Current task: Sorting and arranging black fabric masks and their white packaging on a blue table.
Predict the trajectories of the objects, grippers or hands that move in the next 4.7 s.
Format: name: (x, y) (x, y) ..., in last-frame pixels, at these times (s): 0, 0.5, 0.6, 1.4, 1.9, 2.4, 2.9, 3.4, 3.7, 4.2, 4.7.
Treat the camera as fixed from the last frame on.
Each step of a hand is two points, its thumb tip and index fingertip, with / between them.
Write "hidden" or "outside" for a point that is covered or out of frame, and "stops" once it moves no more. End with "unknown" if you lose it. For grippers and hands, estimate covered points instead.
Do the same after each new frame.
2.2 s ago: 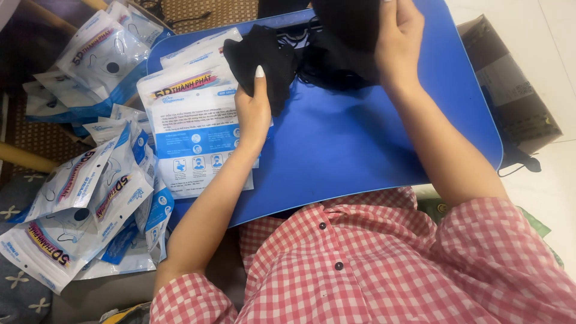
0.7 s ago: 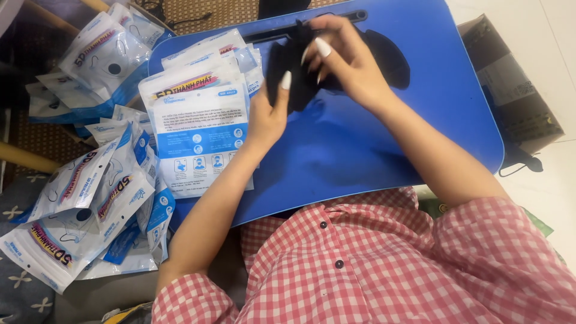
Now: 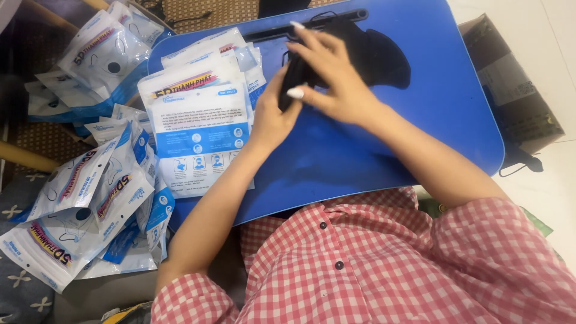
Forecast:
stack of black fabric masks: (292, 79) (302, 81) (295, 79) (256, 65) (260, 68) (256, 69) (260, 74) (265, 63) (289, 79) (265, 65) (265, 68)
black fabric mask: (349, 43) (349, 43) (349, 43) (342, 27) (312, 32) (292, 53) (285, 57) hidden hidden hidden hidden
black fabric mask: hidden hidden hidden hidden hidden hidden hidden hidden (343, 48) (343, 48) (331, 50)
left hand: (302, 90)/(296, 63) (305, 102)/(301, 64) (296, 89)/(293, 60) (259, 73)/(249, 67) (264, 74)/(253, 68) (265, 67)/(261, 60) (258, 67)/(268, 61) (254, 70)/(250, 56) (303, 92)/(291, 60) (260, 74)/(250, 58) (259, 72)/(253, 65)
right hand: (292, 94)/(289, 46) (288, 98)/(287, 48) (301, 79)/(292, 44) (370, 4)/(376, 34) (343, 16)/(328, 14) (306, 66)/(307, 45) (314, 60)/(305, 48) (336, 43)/(348, 12) (296, 85)/(284, 49) (322, 71)/(338, 27) (335, 81)/(334, 39)

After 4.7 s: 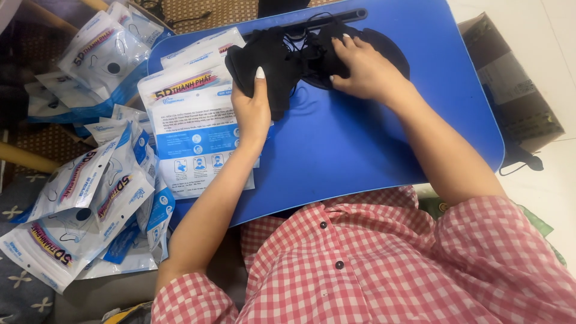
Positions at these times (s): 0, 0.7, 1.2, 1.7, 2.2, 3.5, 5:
stack of black fabric masks: (265, 68) (260, 71) (258, 72) (298, 74) (299, 77) (252, 65) (277, 77)
black fabric mask: (331, 50) (345, 28) (303, 64) hidden hidden hidden hidden
left hand: (259, 72)/(253, 65) (251, 71)/(251, 71) (247, 67)/(251, 68) (301, 90)/(293, 59) (302, 94)/(290, 61) (248, 67)/(247, 67) (258, 65)/(265, 63)
right hand: (335, 81)/(334, 39) outside/(384, 17) (325, 46)/(323, 22) (311, 57)/(306, 67) (299, 89)/(293, 43) (331, 65)/(335, 43) (343, 40)/(335, 24)

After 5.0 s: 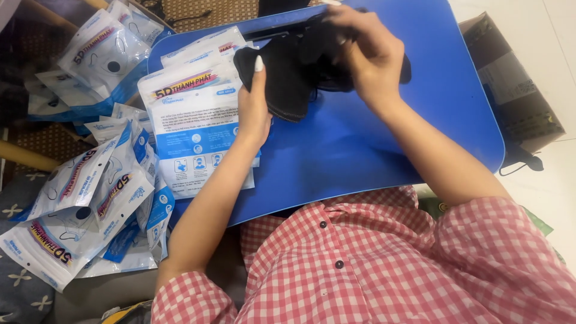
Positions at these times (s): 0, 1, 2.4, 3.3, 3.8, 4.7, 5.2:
stack of black fabric masks: (277, 76) (262, 63) (257, 66) (257, 69) (264, 73) (251, 62) (267, 66)
black fabric mask: hidden (331, 54) (355, 19) (290, 66) (284, 79) hidden hidden
left hand: (258, 63)/(266, 62) (266, 69)/(261, 61) (260, 71)/(254, 71) (256, 66)/(272, 69) (259, 70)/(282, 77) (257, 69)/(255, 63) (273, 72)/(269, 60)
right hand: (344, 38)/(336, 22) (328, 47)/(329, 13) (371, 10)/(370, 26) (312, 55)/(315, 65) (307, 84)/(307, 95) (326, 54)/(332, 17) (300, 89)/(302, 24)

